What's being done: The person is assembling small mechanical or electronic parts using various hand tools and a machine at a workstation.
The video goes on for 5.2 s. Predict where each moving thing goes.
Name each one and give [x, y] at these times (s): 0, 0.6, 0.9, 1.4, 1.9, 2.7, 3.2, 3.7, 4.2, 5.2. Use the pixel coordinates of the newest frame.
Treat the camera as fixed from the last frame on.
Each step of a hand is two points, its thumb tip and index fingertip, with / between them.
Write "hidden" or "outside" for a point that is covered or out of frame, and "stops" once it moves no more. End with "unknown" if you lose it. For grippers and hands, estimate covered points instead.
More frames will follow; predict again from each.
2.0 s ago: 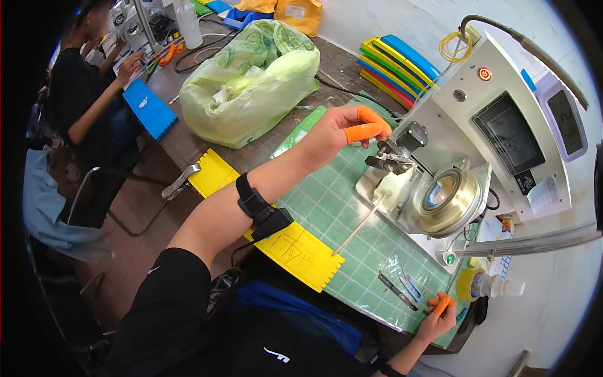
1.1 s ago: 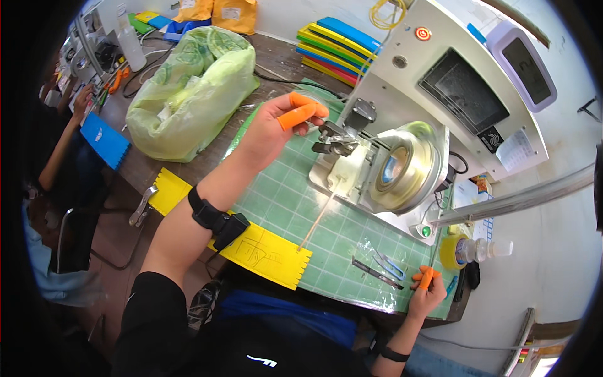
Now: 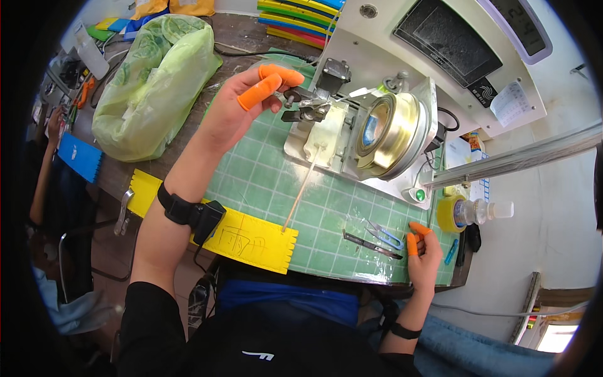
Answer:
blue thread snips: [383, 235] [383, 235] [391, 237] [320, 178] [342, 148] [323, 198] [360, 246] [380, 241] [396, 232] [376, 207]
left hand: [271, 80]/[293, 79] [310, 105]/[314, 98] [325, 102]/[323, 102] [324, 104]/[325, 103] [323, 106]/[325, 102] [315, 102]/[318, 97] [217, 87]/[219, 81] [231, 122]/[234, 96] [121, 125]/[129, 103] [287, 126]/[316, 92]
right hand: [413, 237]/[415, 227] [388, 243]/[394, 223] [386, 243]/[390, 230] [336, 159]/[286, 176] [358, 145]/[327, 136] [346, 189]/[303, 213] [375, 243]/[343, 249] [384, 240]/[367, 236] [389, 234]/[391, 223] [330, 126]/[333, 116]

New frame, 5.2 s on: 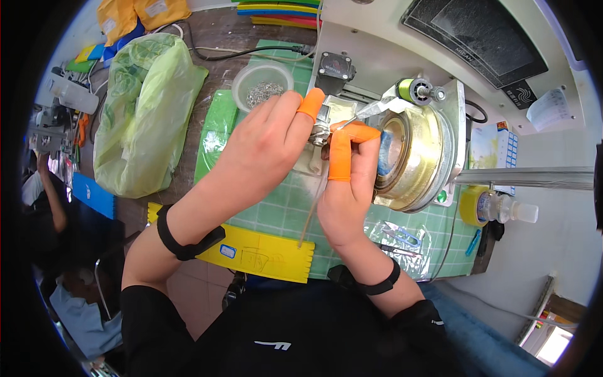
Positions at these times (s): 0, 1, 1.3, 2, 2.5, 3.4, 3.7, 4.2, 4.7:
small white glue bottle: [523, 213] [523, 213] [523, 213] [523, 213] [525, 213] [494, 154] [484, 152] [476, 151] [403, 277]
small metal hook with thin line: [332, 130] [335, 132] [336, 132] [339, 152] [341, 168] [345, 166] [343, 166] hidden hidden
left hand: [287, 140]/[314, 99] [322, 141]/[324, 121] [318, 143]/[320, 126] [315, 168]/[312, 154] [326, 168]/[323, 156] stops
right hand: [333, 143]/[337, 129] [340, 142]/[339, 129] [336, 145]/[337, 130] [449, 243]/[413, 245] [524, 220]/[529, 210] [500, 162]/[497, 117] [467, 160]/[479, 116] [454, 163]/[468, 119] [378, 303]/[411, 243]

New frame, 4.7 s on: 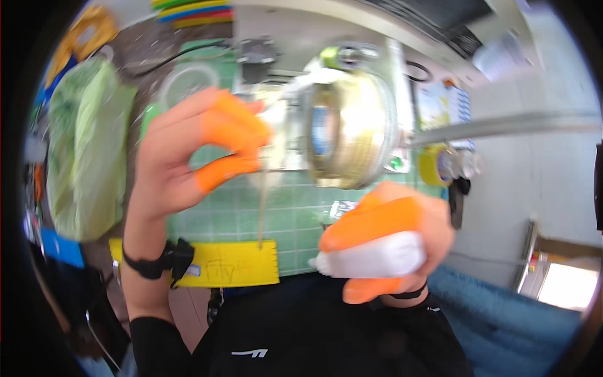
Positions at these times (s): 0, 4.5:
small white glue bottle: [372, 258] [482, 266]
left hand: [257, 166]/[246, 150] [136, 112]/[144, 91]
right hand: [348, 297]/[369, 223] [472, 267]/[488, 254]

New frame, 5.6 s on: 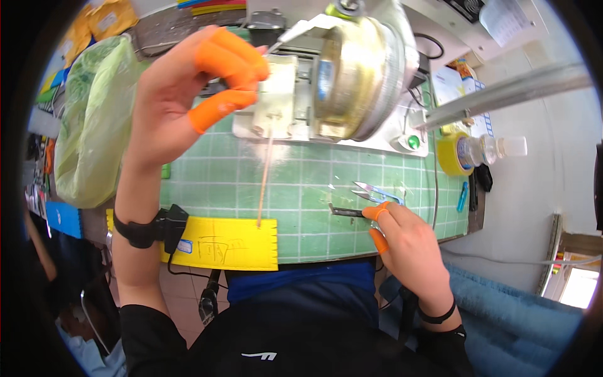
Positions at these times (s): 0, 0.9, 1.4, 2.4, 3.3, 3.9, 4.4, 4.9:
thin black blade tool: [360, 213] [490, 240] [414, 30] [319, 61] [361, 211] stops
small metal hook with thin line: [266, 92] [275, 93] [282, 95] [273, 95] [265, 94] hidden hidden hidden
left hand: [249, 101]/[242, 87] [267, 102]/[252, 87] [263, 104]/[248, 92] [262, 110]/[249, 92] [246, 102]/[239, 89] [140, 71]/[154, 42] [110, 355]/[105, 356] [168, 306]/[153, 306]
right hand: [383, 232]/[378, 216] [470, 274]/[493, 221] [458, 33]/[432, 19] [346, 107]/[354, 68] [378, 213]/[380, 195] [458, 164]/[465, 155] [376, 245]/[378, 228] [391, 240]/[393, 225]

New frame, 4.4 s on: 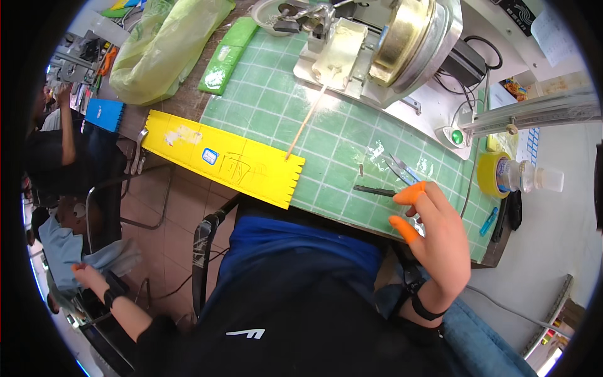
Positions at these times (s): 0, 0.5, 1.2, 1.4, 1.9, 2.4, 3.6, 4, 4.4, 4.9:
small metal hook with thin line: hidden hidden [419, 223] [405, 235] [404, 231] [402, 227] [409, 215] [317, 201] [250, 205] hidden
left hand: [83, 264]/[78, 263] [166, 190]/[151, 177] [391, 230]/[389, 208] [389, 226]/[381, 209] [375, 227]/[388, 227] [375, 223]/[392, 206] [382, 219]/[394, 174] [294, 213]/[302, 191] [233, 222]/[235, 202] [82, 261]/[75, 257]
right hand: [397, 224]/[404, 206] [417, 212]/[424, 195] [390, 274]/[436, 198] [371, 247]/[398, 212] [384, 224]/[397, 208] [374, 247]/[396, 219] [376, 237]/[396, 220] [327, 210]/[325, 200] [261, 212]/[250, 204] [215, 240]/[196, 205]

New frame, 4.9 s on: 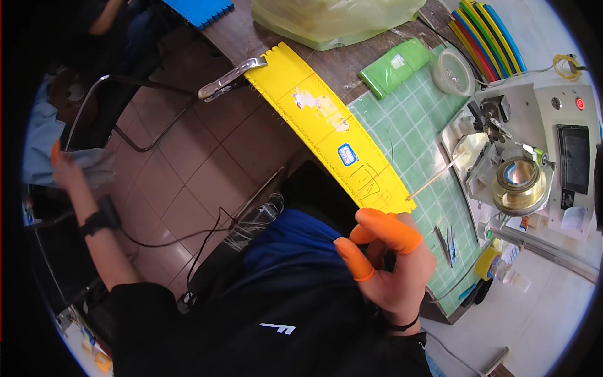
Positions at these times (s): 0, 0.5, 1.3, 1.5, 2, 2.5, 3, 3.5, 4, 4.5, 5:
left hand: [55, 155]/[50, 146] [70, 119]/[58, 108] [273, 138]/[278, 119] [276, 140]/[288, 122] [302, 113]/[314, 91] [557, 305]/[553, 295] [574, 243]/[573, 232] [452, 74]/[456, 69] [446, 71]/[449, 71] [454, 75]/[456, 75] [438, 78]/[443, 75]
right hand: [344, 249]/[370, 217] [360, 209]/[380, 158] [348, 228]/[367, 164] [351, 225]/[367, 164] [359, 222]/[373, 176] [435, 240]/[446, 227] [431, 221]/[439, 208] [417, 210]/[429, 181] [421, 202]/[435, 179] [421, 202]/[436, 176] [415, 196]/[434, 169]

